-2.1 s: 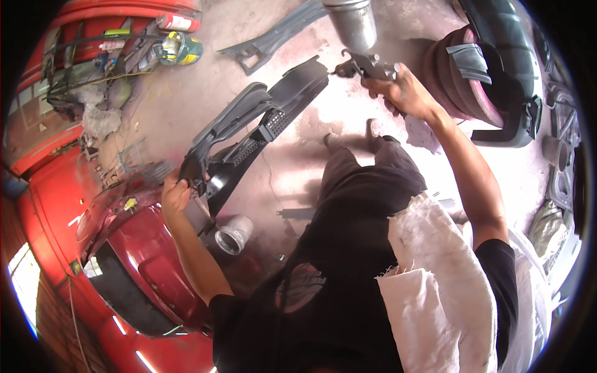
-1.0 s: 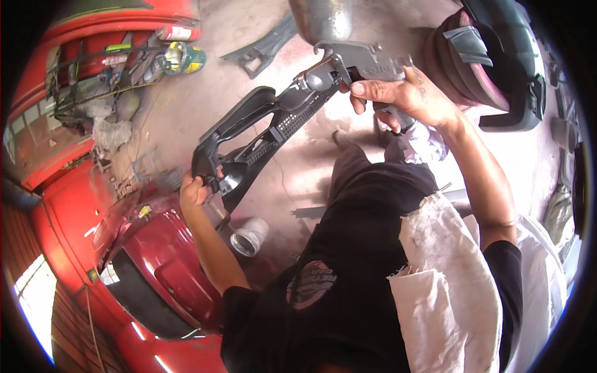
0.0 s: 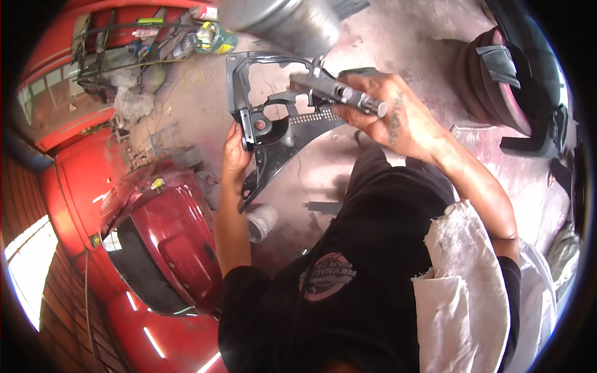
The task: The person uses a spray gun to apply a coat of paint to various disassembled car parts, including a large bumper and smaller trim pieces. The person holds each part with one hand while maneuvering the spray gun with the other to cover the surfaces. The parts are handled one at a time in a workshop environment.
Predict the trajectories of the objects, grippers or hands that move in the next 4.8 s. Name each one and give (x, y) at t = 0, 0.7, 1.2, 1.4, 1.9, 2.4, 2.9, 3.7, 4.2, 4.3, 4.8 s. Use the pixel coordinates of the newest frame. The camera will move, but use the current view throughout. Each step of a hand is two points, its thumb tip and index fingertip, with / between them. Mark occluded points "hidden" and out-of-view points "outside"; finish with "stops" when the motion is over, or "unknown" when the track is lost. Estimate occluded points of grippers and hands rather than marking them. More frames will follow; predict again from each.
metal spray gun with paint cup: (315, 65) (312, 82) (312, 84) (303, 88) (309, 90) (320, 71) (328, 68) (398, 49) (393, 46) (406, 45) (408, 42)
short black perforated cowl panel: (285, 117) (283, 114) (285, 116) (285, 117) (284, 114) (283, 99) (284, 99) (268, 108) (277, 111) (275, 113) (269, 114)
left hand: (238, 125)/(246, 114) (242, 117)/(252, 108) (237, 122)/(248, 112) (245, 118)/(253, 113) (242, 109)/(252, 101) (235, 103)/(247, 95) (232, 112)/(237, 104) (210, 134)/(217, 123) (208, 141)/(217, 132) (206, 142)/(215, 132) (193, 146)/(197, 134)
right hand: (346, 114)/(342, 95) (351, 130)/(345, 112) (347, 134)/(345, 106) (344, 138)/(342, 111) (351, 140)/(347, 121) (344, 125)/(346, 105) (342, 116)/(347, 108) (394, 79)/(405, 88) (401, 81)/(402, 82) (408, 76)/(410, 79) (406, 66)/(409, 72)

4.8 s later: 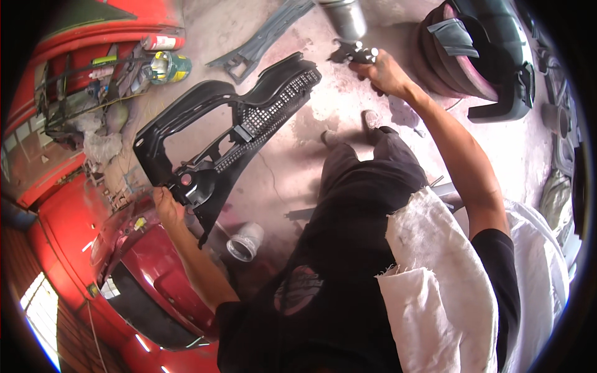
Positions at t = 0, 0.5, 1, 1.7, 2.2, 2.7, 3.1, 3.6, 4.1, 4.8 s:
metal spray gun with paint cup: (353, 39) (355, 49) (369, 48) (388, 46) (345, 61) (289, 108) (300, 83) (271, 78) (291, 38) (257, 77)
short black perforated cowl panel: (229, 140) (235, 128) (240, 118) (233, 107) (237, 87) (229, 91) (249, 89) (254, 119) (262, 111) (252, 93)
left hand: (163, 187)/(164, 174) (190, 181)/(193, 171) (198, 177)/(201, 167) (206, 153)/(208, 143) (207, 130)/(208, 120) (214, 117)/(215, 109) (214, 115)/(217, 107) (217, 115)/(230, 107) (217, 134)/(222, 124) (228, 99)/(230, 89)
right hand: (354, 65)/(359, 70) (364, 87)/(370, 95) (370, 81)/(376, 86) (379, 79)/(383, 87) (356, 108)/(358, 107) (325, 168)/(328, 143) (329, 138)/(343, 133) (320, 130)/(310, 107) (304, 92)/(308, 89) (284, 124)/(289, 105)

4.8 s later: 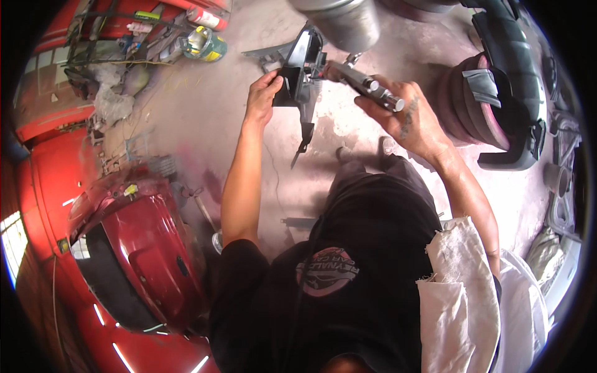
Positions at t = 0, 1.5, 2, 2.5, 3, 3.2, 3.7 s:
metal spray gun with paint cup: (351, 56) (430, 62) (434, 50) (468, 80) (425, 91) (416, 96) (404, 86)
short black perforated cowl panel: (303, 82) (303, 58) (341, 45) (356, 48) (382, 52) (381, 60) (386, 59)
left hand: (282, 78)/(285, 70) (245, 71)/(250, 61) (263, 51)/(271, 47) (313, 53)/(317, 49) (355, 52)/(357, 50) (355, 60)/(357, 58) (350, 82)/(349, 83)
right hand: (363, 104)/(368, 91) (416, 82)/(419, 86) (433, 76)/(432, 78) (451, 93)/(449, 99) (410, 97)/(409, 101) (400, 100)/(401, 103) (392, 92)/(393, 94)

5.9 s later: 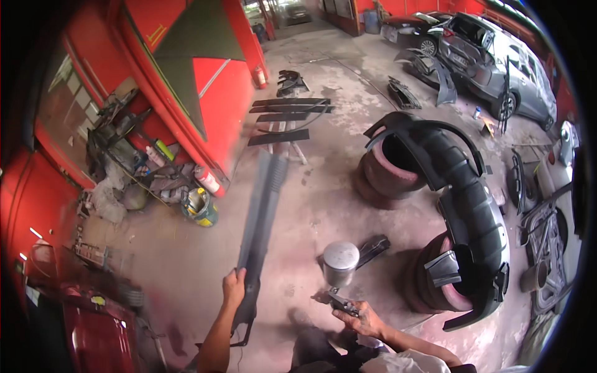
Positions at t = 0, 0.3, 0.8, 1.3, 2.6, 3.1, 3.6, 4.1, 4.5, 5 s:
metal spray gun with paint cup: (339, 283) (307, 311) (270, 347) (289, 354) (293, 355) (340, 333) (309, 334) (312, 337) (330, 335) (270, 367)
long gray cowl panel: (256, 247) (196, 275) (178, 326) (167, 354) outside outside outside outside outside outside
left hand: (244, 270)/(243, 273) (216, 287)/(217, 280) (203, 317)/(199, 307) (200, 332)/(192, 318) outside/(190, 361) outside/(182, 368) outside/(176, 369) outside/(173, 366) outside/(176, 363) outside/(183, 360)
right hand: (337, 314)/(339, 313) (310, 343)/(312, 332) outside/(278, 363) outside/(292, 372) outside (324, 353)/(331, 355) (302, 360)/(307, 353) (310, 360)/(310, 356) (316, 357)/(321, 356) outside

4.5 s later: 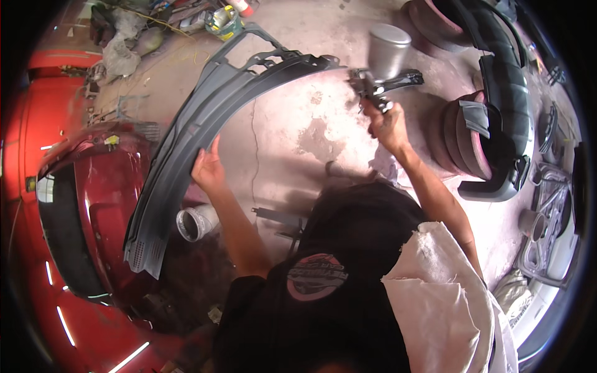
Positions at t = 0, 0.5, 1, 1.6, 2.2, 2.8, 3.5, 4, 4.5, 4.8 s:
metal spray gun with paint cup: (381, 76) (323, 70) (354, 54) (369, 41) (373, 38) (389, 67) (329, 56) (345, 63) (388, 71) (355, 72)
long gray cowl panel: (196, 129) (200, 127) (208, 128) (195, 133) (194, 127) (211, 110) (207, 110) (209, 111) (204, 115) (201, 112)
left hand: (202, 152)/(191, 135) (212, 147)/(201, 126) (209, 155)/(199, 134) (209, 152)/(200, 132) (204, 147)/(195, 124) (198, 144)/(191, 124) (206, 141)/(199, 123) (205, 141)/(198, 123) (201, 145)/(195, 126) (203, 139)/(195, 119)
right hand: (363, 103)/(365, 110) (325, 112)/(332, 118) (340, 86)/(348, 93) (358, 71)/(363, 78) (363, 64)/(362, 68) (381, 87)/(378, 88) (337, 94)/(333, 93) (341, 98)/(348, 100) (375, 95)/(379, 106) (351, 108)/(351, 107)

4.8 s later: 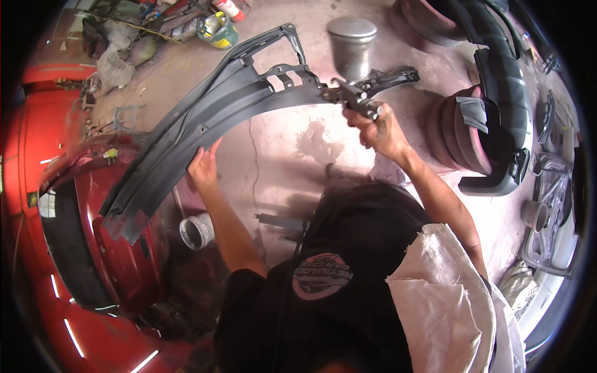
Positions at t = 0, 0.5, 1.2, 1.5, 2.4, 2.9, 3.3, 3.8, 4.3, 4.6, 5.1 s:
metal spray gun with paint cup: (352, 77) (316, 90) (328, 86) (339, 81) (343, 86) (349, 106) (327, 98) (316, 116) (355, 47) (350, 79) (432, 13)
long gray cowl panel: (198, 123) (197, 124) (199, 124) (197, 121) (222, 85) (273, 90) (281, 109) (284, 117) (297, 107) (297, 102) (305, 110)
left hand: (201, 150)/(192, 130) (210, 125)/(204, 111) (215, 118)/(211, 108) (200, 117)/(201, 108) (190, 72)/(201, 71) (254, 57)/(264, 61) (278, 62)/(286, 68) (285, 55)/(294, 60) (288, 63)/(299, 73) (291, 72)/(298, 85) (289, 102)/(295, 110)
right hand: (350, 115)/(349, 113) (322, 131)/(332, 136) (329, 125)/(326, 115) (337, 122)/(335, 114) (347, 132)/(347, 128) (359, 151)/(357, 147) (344, 135)/(341, 123) (339, 152)/(334, 143) (359, 92)/(360, 79) (360, 122)/(361, 109) (419, 41)/(425, 37)

